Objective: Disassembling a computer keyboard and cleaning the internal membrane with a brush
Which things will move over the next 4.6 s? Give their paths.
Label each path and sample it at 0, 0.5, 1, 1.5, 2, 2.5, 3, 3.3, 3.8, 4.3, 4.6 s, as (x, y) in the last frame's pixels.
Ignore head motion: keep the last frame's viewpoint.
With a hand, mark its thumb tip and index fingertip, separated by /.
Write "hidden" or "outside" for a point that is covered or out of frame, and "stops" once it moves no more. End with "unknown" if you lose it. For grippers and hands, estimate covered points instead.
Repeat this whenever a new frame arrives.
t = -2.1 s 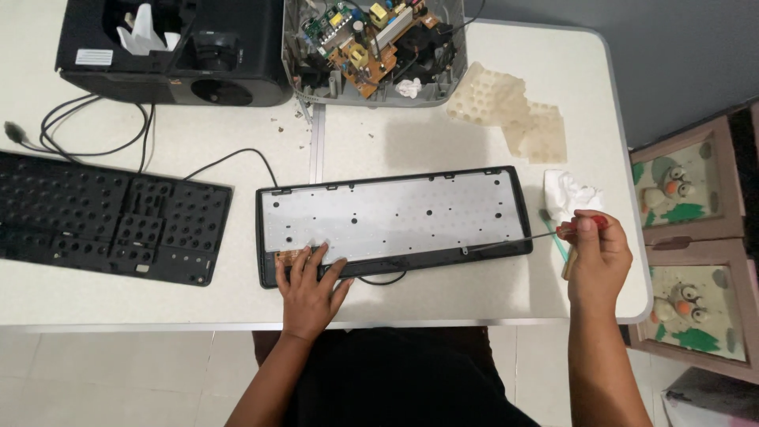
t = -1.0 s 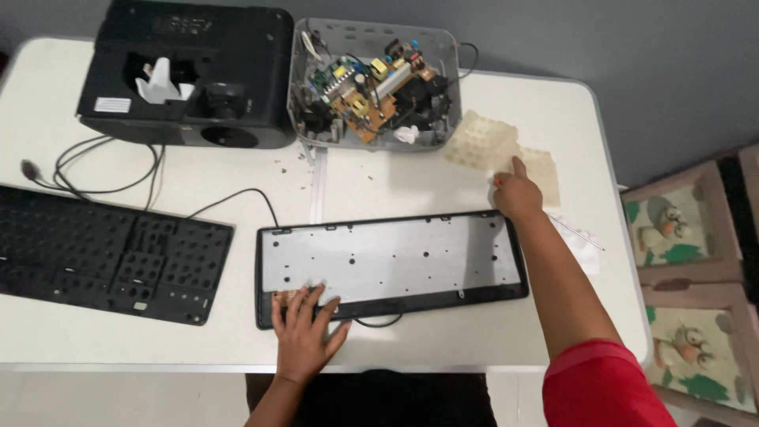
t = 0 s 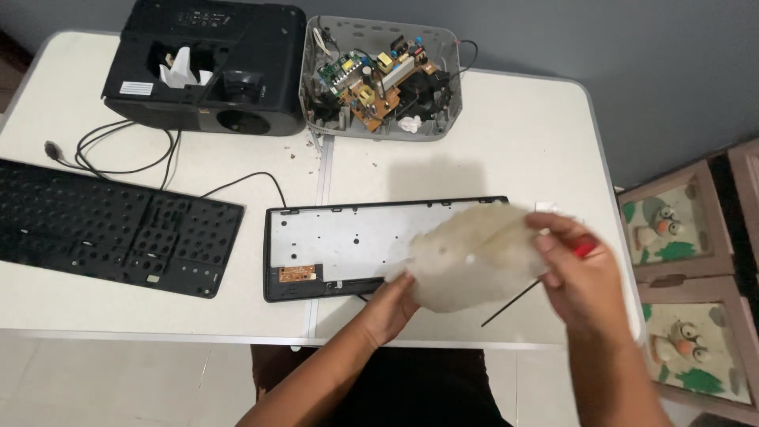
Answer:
red-handled screwdriver: (536, 282) (506, 334) (472, 312) (460, 315) stops
translucent rubber keyboard membrane: (472, 257) (383, 315) (364, 305) (354, 305) (383, 302) (398, 301) (403, 313) (414, 279) (420, 239) (385, 240) (385, 240)
left hand: (410, 275)/(424, 260) (324, 315)/(331, 323) (275, 316)/(304, 291) (259, 293)/(286, 288) (252, 324)/(255, 333) (263, 306)/(267, 313) (263, 308)/(263, 320) (268, 274)/(271, 277) (283, 233)/(282, 243) (235, 280)/(221, 263) (237, 291)/(228, 273)
right hand: (540, 243)/(537, 222) (439, 333)/(440, 321) (415, 343)/(419, 324) (437, 277)/(443, 269) (525, 270)/(511, 254) (548, 278)/(534, 266) (535, 267)/(533, 273) (560, 250)/(559, 256) (556, 224)/(549, 215) (590, 271)/(585, 260) (546, 279)/(553, 270)

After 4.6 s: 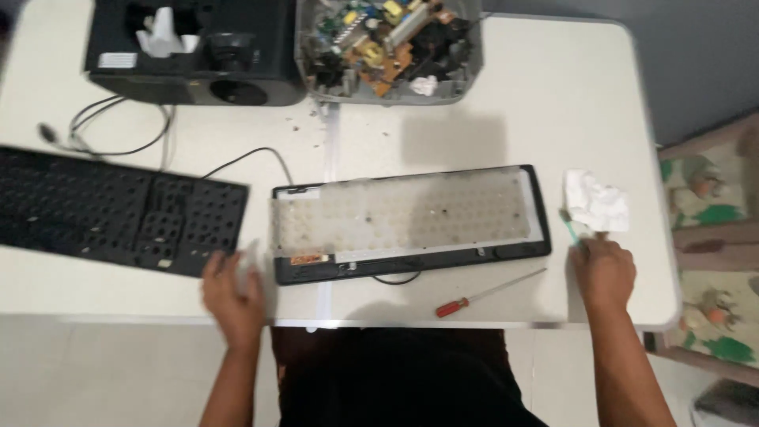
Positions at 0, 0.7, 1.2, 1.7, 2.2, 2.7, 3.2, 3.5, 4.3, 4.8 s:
translucent rubber keyboard membrane: (401, 215) (403, 216) (413, 210) (428, 216) (416, 219) (417, 204) (429, 204) (435, 204) (428, 207) (420, 206)
mint green toothbrush: (578, 240) (525, 209) (537, 188) (536, 206) (485, 187) (501, 166) (474, 204) (489, 210) (559, 204) (407, 291)
left hand: (249, 272)/(238, 254) (276, 239)/(271, 240) (283, 197)/(284, 195) (297, 242)/(295, 222) (314, 221)/(302, 218) (305, 208)/(299, 214) (319, 205)/(315, 191) (358, 193)/(359, 181) (312, 220)/(305, 201) (291, 235)/(280, 222)
right hand: (574, 250)/(583, 240) (531, 213)/(539, 216) (540, 191)/(543, 194) (552, 211)/(562, 204) (521, 203)/(534, 174) (529, 180)/(532, 177) (490, 218)/(498, 204) (492, 227)/(499, 208) (549, 219)/(557, 204) (434, 289)/(424, 278)

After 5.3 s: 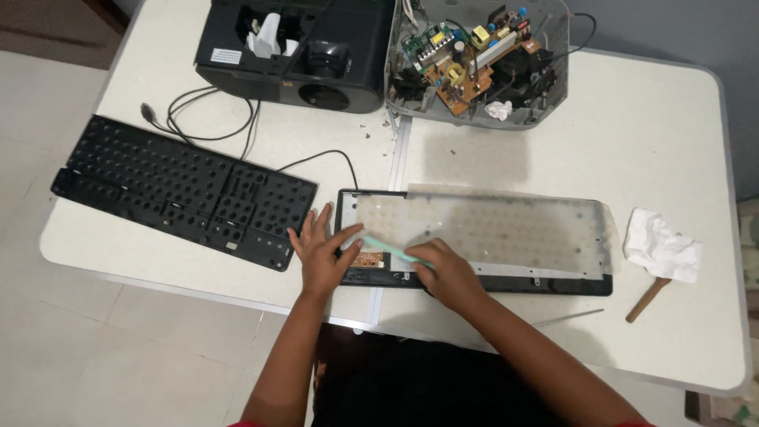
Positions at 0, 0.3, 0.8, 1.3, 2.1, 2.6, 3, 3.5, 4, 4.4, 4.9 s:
translucent rubber keyboard membrane: (484, 234) (484, 231) (485, 230) (482, 228) (484, 229) (485, 228) (472, 230) stops
mint green toothbrush: (403, 255) (426, 228) (399, 249) (441, 264) (546, 258) (520, 252) (473, 234) (531, 239) (557, 235) (501, 257) (522, 261)
left hand: (361, 243)/(361, 227) (361, 245)/(360, 227) (362, 243)/(361, 225) (362, 245)/(359, 226) (362, 245)/(359, 227) (361, 245)/(359, 231) (342, 242)/(345, 223) (404, 244)/(403, 213) stops
right hand: (415, 265)/(406, 251) (434, 239)/(429, 228) (416, 260)/(408, 255) (457, 276)/(447, 267) (558, 282)/(555, 268) (532, 273)/(524, 255) (491, 255)/(478, 235) (548, 267)/(539, 248) (574, 263)/(563, 244) (522, 276)/(510, 266) (543, 283)/(530, 272)

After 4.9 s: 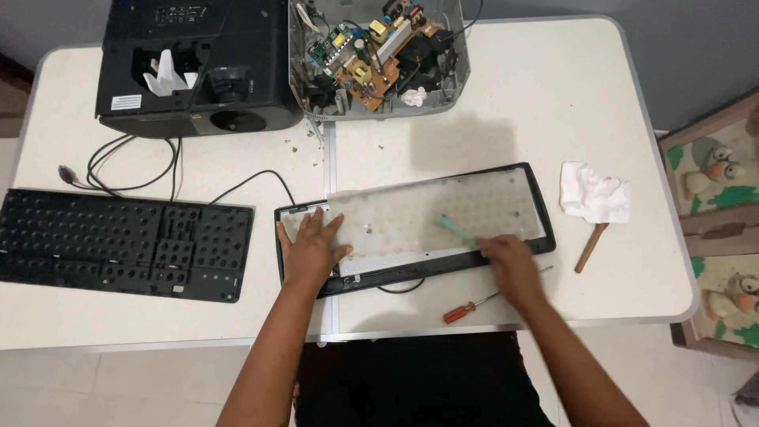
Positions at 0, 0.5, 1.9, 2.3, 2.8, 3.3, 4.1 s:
mint green toothbrush: (470, 237) (441, 243) (483, 238) (501, 239) (520, 237) (524, 221) (524, 213)
right hand: (493, 254)/(479, 246) (463, 251)/(447, 246) (514, 252)/(494, 241) (520, 253)/(508, 244) (539, 252)/(526, 241) (539, 233)/(528, 219) (544, 229)/(538, 220)

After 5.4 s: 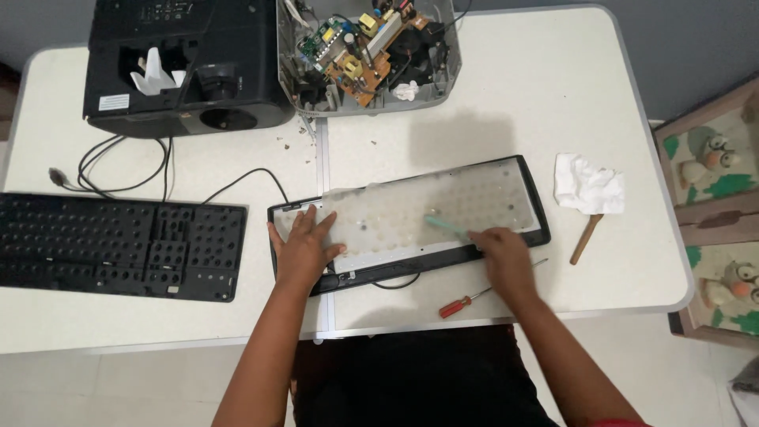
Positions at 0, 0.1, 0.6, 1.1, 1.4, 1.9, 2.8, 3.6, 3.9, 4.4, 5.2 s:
translucent rubber keyboard membrane: (401, 211) (402, 211) (404, 213) (404, 215) (403, 216) (403, 215) (402, 214) (404, 216) (402, 215) (405, 215) (419, 220)
mint green toothbrush: (464, 232) (502, 224) (419, 236) (416, 233) (450, 229) (460, 227) (479, 213) (561, 207) (546, 223) (516, 220) (561, 153)
left hand: (341, 249)/(334, 216) (342, 249)/(335, 215) (312, 234)/(308, 222) (310, 259)/(305, 241) (309, 257)/(306, 241) (309, 256)/(306, 241) (306, 256)/(305, 243) (307, 255)/(305, 242) (300, 258)/(300, 243) (295, 254)/(294, 250) (295, 224)/(297, 233)
right hand: (489, 247)/(471, 235) (530, 244)/(509, 226) (441, 243)/(430, 242) (439, 245)/(427, 236) (474, 239)/(457, 232) (479, 239)/(467, 231) (497, 227)/(484, 213) (580, 223)/(569, 210) (534, 223)/(537, 213) (518, 229)/(518, 220) (542, 163)/(538, 164)

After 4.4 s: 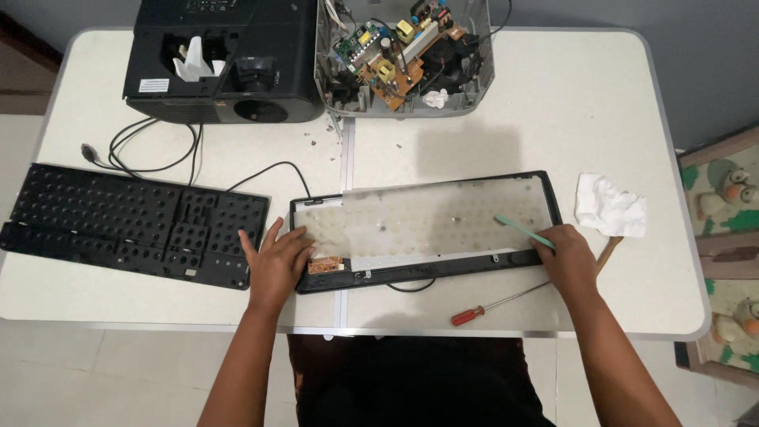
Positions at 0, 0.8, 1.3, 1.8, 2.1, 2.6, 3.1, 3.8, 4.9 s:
translucent rubber keyboard membrane: (423, 221) (439, 227) (424, 223) stops
mint green toothbrush: (534, 236) (586, 172) (599, 190) (496, 220) (475, 218) (352, 242) (351, 252) (388, 230) (410, 203)
left hand: (312, 249)/(311, 246) (317, 219)/(318, 228) (309, 233)/(307, 217) (314, 229)/(311, 217) (308, 243)/(301, 220) (313, 245)/(308, 224) stops
right hand: (535, 245)/(535, 236) (567, 181)/(562, 181) (590, 197)/(609, 184) (489, 234)/(495, 215) (490, 236)/(481, 216) (373, 249)/(358, 243) (380, 249)/(378, 238) (411, 243)/(398, 236) (419, 208)/(426, 208)

